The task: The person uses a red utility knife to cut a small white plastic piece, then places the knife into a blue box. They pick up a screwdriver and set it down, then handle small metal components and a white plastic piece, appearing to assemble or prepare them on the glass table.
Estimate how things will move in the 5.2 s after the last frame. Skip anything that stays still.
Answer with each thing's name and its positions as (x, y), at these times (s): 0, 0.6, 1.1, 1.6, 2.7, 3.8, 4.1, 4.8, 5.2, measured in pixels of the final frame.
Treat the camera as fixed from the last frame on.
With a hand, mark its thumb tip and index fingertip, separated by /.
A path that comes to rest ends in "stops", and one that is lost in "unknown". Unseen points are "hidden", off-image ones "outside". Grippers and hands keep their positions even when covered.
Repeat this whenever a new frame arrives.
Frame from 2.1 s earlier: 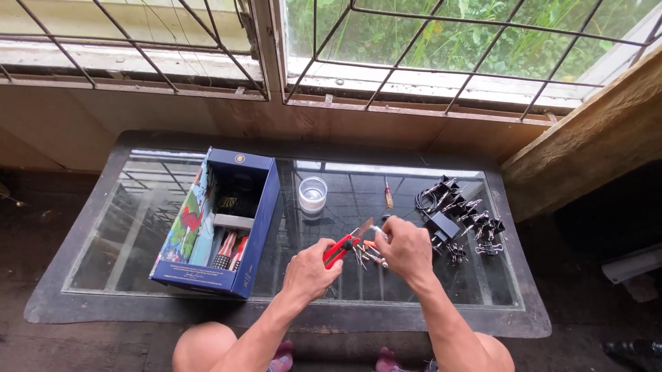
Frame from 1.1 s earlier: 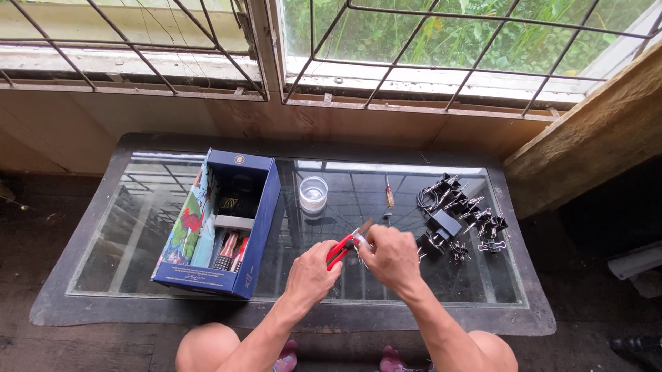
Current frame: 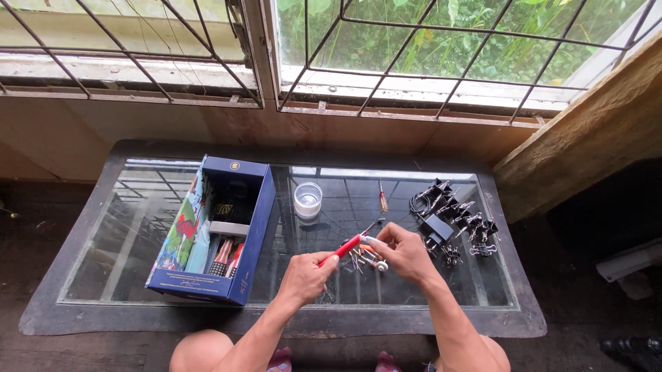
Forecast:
red utility knife: (345, 248) (347, 252) (347, 251) (346, 251) (334, 235) (356, 247) stops
small white plastic piece: (370, 241) (373, 238) (374, 240) (377, 235) (378, 239) (348, 279) stops
left hand: (334, 256)/(341, 256) (338, 258)/(344, 276) (338, 257)/(345, 275) (337, 256)/(344, 276) (329, 247)/(333, 265) (345, 267)/(351, 265) (348, 269)/(357, 266) stops
right hand: (367, 242)/(379, 250) (373, 245)/(379, 245) (374, 244)/(381, 247) (379, 240)/(382, 242) (379, 247)/(385, 248) (365, 233)/(359, 233) (371, 233)/(350, 228) (378, 226)/(354, 228) (373, 233)/(355, 230)

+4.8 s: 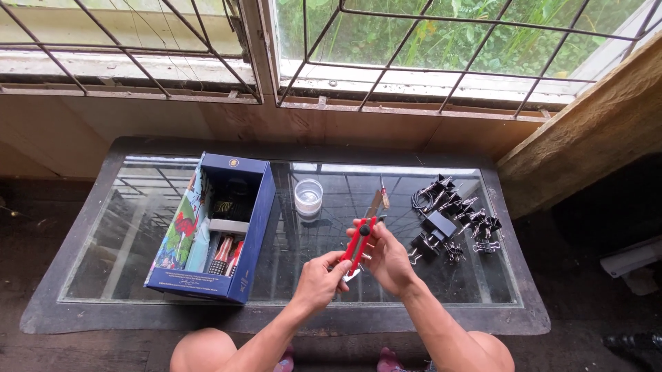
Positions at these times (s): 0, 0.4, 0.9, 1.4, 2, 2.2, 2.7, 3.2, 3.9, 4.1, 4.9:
red utility knife: (360, 240) (360, 243) (357, 244) (357, 239) (357, 237) (357, 232) (355, 235) (344, 226) (353, 225) stops
left hand: (351, 262)/(356, 258) (351, 263)/(354, 262) (342, 262)/(344, 256) (340, 259)/(340, 256) (341, 258)/(342, 256) (340, 256)/(341, 250) (340, 262)/(343, 252) (334, 251)/(332, 243) (338, 254)/(338, 249) stops
right hand: (379, 222)/(354, 224) (374, 228)/(356, 226) (377, 222)/(355, 235) (374, 225)/(356, 230) (366, 233)/(354, 224) (349, 245)/(341, 232) (349, 250)/(346, 234) (337, 254)/(338, 242) (343, 248)/(345, 257) (346, 244)/(349, 260) (348, 243)/(348, 258)

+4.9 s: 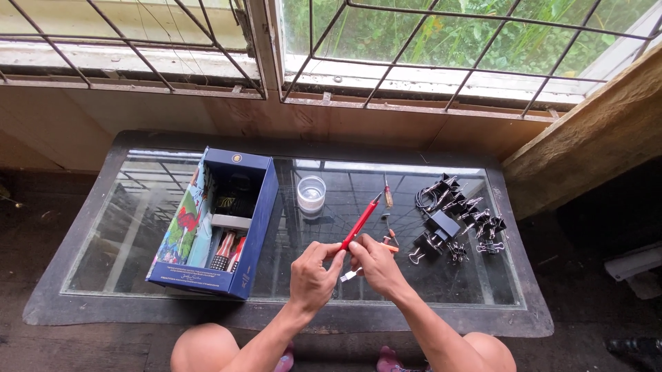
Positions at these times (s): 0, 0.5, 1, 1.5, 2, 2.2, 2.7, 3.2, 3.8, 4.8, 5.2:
red utility knife: (359, 224) (357, 223) (359, 223) (359, 225) (358, 224) (363, 229) (344, 243) (221, 189) hidden (217, 257) (220, 257)
left hand: (343, 253)/(342, 247) (341, 251)/(340, 245) (343, 252)/(341, 246) (344, 253)/(343, 248) (343, 251)/(343, 246) (342, 253)/(344, 250) (335, 254)/(338, 246) (212, 204)/(211, 199) (201, 235)/(201, 237) (205, 233)/(204, 233) (207, 229)/(206, 230)
right hand: (351, 242)/(351, 256) (360, 236)/(352, 258) (347, 246)/(353, 254) (350, 245)/(356, 257) (351, 240)/(354, 256) (370, 225)/(365, 227) (337, 248)/(339, 250) (358, 236)/(358, 227) (349, 247)/(348, 239) stops

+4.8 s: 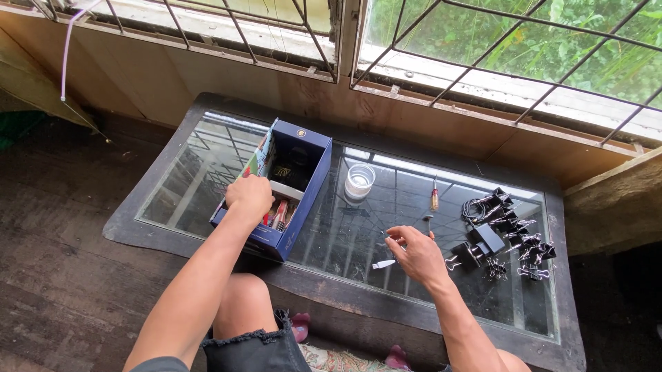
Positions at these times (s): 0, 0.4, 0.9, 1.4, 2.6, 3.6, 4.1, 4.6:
red utility knife: (266, 218) (268, 219) (274, 213) (278, 213) (278, 213) (271, 216) stops
left hand: (261, 194)/(259, 194) (263, 191)/(261, 193) (279, 198)/(272, 191) (287, 220)/(276, 203) (287, 215)/(273, 202) (336, 186)/(334, 188) (371, 245)/(371, 241) (368, 236)/(368, 229)
right hand: (388, 241)/(387, 233) (389, 240)/(388, 232) (389, 241)/(388, 233) (388, 242)/(388, 234) (393, 239)/(395, 231) (430, 229)/(429, 223) (435, 233)/(435, 230) (431, 208)/(433, 201)

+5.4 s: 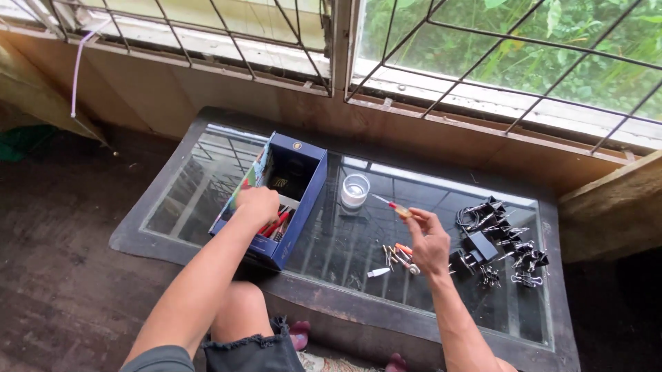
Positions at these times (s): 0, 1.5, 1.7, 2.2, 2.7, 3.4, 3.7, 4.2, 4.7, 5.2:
red utility knife: (275, 223) (361, 223) (360, 220) (360, 239) (359, 231) (366, 224) (371, 216) (377, 212) (300, 168) (283, 210)
small screwdriver with amber and red handle: (396, 208) (389, 223) (386, 223) (381, 210) (267, 201) hidden hidden hidden hidden hidden
left hand: (276, 221)/(269, 208) (385, 209)/(384, 208) (387, 204)/(384, 203) (374, 189)/(371, 185) (275, 180)/(275, 181) (264, 213)/(263, 207) (310, 189)/(311, 193) (385, 226)/(373, 208) (309, 183)/(295, 167) (273, 226)/(270, 212)
right hand: (408, 219)/(409, 209) (392, 236)/(389, 225) (388, 237)/(385, 226) (362, 257)/(357, 247) (372, 249)/(368, 240) (382, 245)/(378, 240) (381, 242)/(377, 236) (380, 245)/(383, 235) (378, 246)/(377, 238) (378, 248)/(374, 242)

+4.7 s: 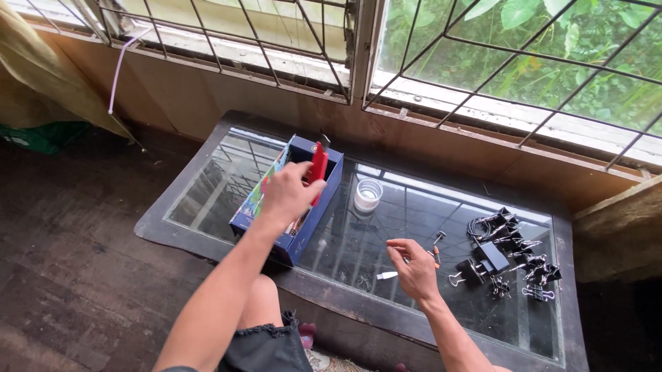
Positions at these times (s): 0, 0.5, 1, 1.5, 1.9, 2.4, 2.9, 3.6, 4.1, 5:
red utility knife: (318, 168) (297, 211) (295, 220) (289, 222) stops
small white plastic piece: (387, 275) (387, 275) (387, 275) (387, 275) (394, 273) (392, 268) (388, 265) (391, 255) (391, 255) (398, 258)
large black binder clip: (471, 271) (471, 271) (471, 271) (471, 271) (471, 271) (471, 271) (469, 276) (463, 263) (460, 255) (460, 255)
left hand: (325, 182)/(312, 167) (287, 224)/(285, 212) (284, 218)/(282, 212) (381, 247)/(376, 247) (389, 275)/(387, 272) (389, 270)/(386, 266) (380, 266)/(381, 263) (382, 256)/(377, 255) (382, 256)/(375, 258) (383, 269)/(388, 263)
right hand: (389, 249)/(388, 241) (388, 252)/(384, 246) (394, 247)/(393, 243) (421, 255)/(421, 250) (414, 256)/(416, 252) (487, 256)/(490, 254) (467, 277)/(473, 275) (462, 269)/(468, 261) (483, 257)/(486, 250) (490, 267)/(496, 258)

